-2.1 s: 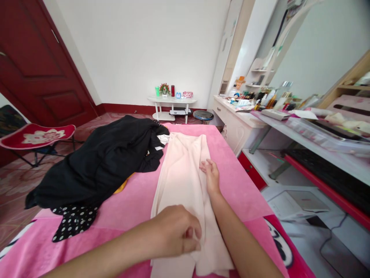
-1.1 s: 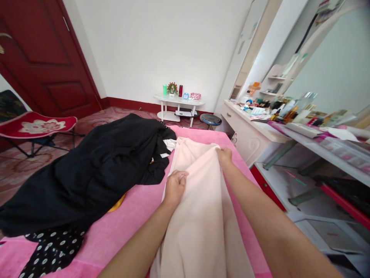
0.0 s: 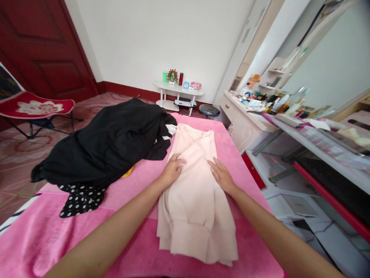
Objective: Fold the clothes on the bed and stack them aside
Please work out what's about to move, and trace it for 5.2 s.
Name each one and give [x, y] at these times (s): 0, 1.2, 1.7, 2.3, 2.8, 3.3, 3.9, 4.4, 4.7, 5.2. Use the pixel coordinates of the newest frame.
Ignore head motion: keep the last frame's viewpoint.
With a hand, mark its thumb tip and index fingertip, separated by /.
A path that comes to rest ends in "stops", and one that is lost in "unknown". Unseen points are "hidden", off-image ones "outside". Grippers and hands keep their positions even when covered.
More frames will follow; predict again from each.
pale pink sweatshirt with smiley print: [195, 185] [203, 174] [198, 162] stops
left hand: [180, 167]/[187, 163] [185, 164]/[183, 171] [198, 159]/[198, 150] [197, 157]/[199, 148] [197, 157]/[198, 149] [195, 156]/[197, 149] [183, 152]/[189, 147] [183, 153]/[189, 150] stops
right hand: [213, 170]/[209, 161] [225, 183]/[222, 180] [200, 156]/[200, 148] stops

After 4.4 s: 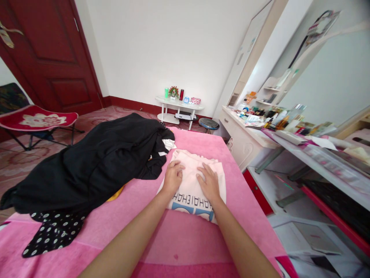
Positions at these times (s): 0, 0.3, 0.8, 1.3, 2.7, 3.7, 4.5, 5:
left hand: [179, 172]/[185, 169] [179, 172]/[185, 169] [179, 172]/[186, 169] [179, 172]/[186, 170] [180, 172]/[187, 169] [182, 177]/[180, 167] [177, 174]/[182, 169] [172, 172]/[173, 165]

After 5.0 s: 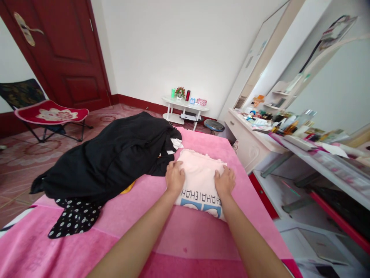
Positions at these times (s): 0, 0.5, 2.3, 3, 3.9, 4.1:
pale pink sweatshirt with smiley print: [200, 181] [200, 184] [218, 198] [213, 195] [215, 198] [221, 199]
left hand: [181, 171]/[182, 164] [184, 177]/[176, 168] [201, 196]/[202, 186] [194, 175]/[191, 166] [197, 193]/[194, 188] [200, 198]/[198, 187]

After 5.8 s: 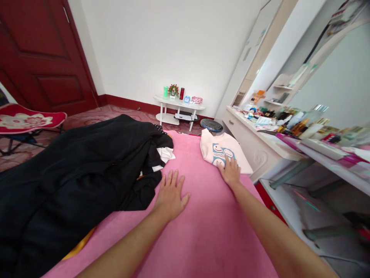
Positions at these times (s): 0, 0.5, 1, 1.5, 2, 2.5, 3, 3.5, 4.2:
pale pink sweatshirt with smiley print: [223, 151] [228, 158] stops
black long-sleeved top: [74, 185] [74, 185] [74, 185] [74, 185] [74, 185] [73, 188] [131, 186] [136, 221] [136, 224]
left hand: [189, 193]/[184, 176] [188, 196]/[183, 180] [182, 239]/[176, 212] [177, 266]/[171, 230] outside/[68, 263] [52, 204]/[45, 205] unknown
right hand: [221, 161]/[228, 155] [214, 195]/[219, 184] [216, 235]/[223, 214] [217, 246]/[223, 223] [216, 240]/[221, 220] [216, 240]/[221, 220] [224, 241]/[227, 223] [232, 245]/[225, 233] [231, 244]/[225, 234]

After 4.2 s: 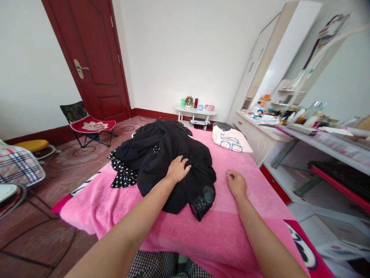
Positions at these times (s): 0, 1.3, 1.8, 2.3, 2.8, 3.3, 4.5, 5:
black long-sleeved top: [175, 170] [194, 174] [203, 192] [201, 186] [197, 169] [192, 177] [201, 202] [192, 194]
left hand: [191, 166]/[188, 160] [221, 190]/[219, 194] [191, 154]/[193, 144] [192, 164]/[194, 158] [177, 154]/[174, 153] [163, 173]/[165, 169] [213, 183]/[223, 168] [172, 133]/[175, 135]

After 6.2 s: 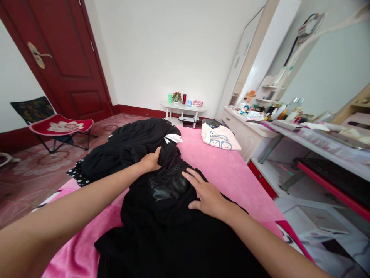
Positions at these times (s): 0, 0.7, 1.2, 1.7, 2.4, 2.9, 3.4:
black long-sleeved top: [176, 220] [188, 209] [186, 238] [192, 243] [184, 225] [192, 226] [195, 192]
left hand: [163, 167]/[161, 148] [148, 162]/[144, 159] [135, 206]/[142, 188] [144, 232]/[144, 224] [134, 154]/[138, 153] unknown
right hand: [191, 207]/[182, 178] [274, 175]/[274, 174] [257, 219]/[254, 204] [271, 228]/[279, 234] [283, 192]/[273, 184] [318, 218]/[311, 213] [270, 118]/[269, 124]

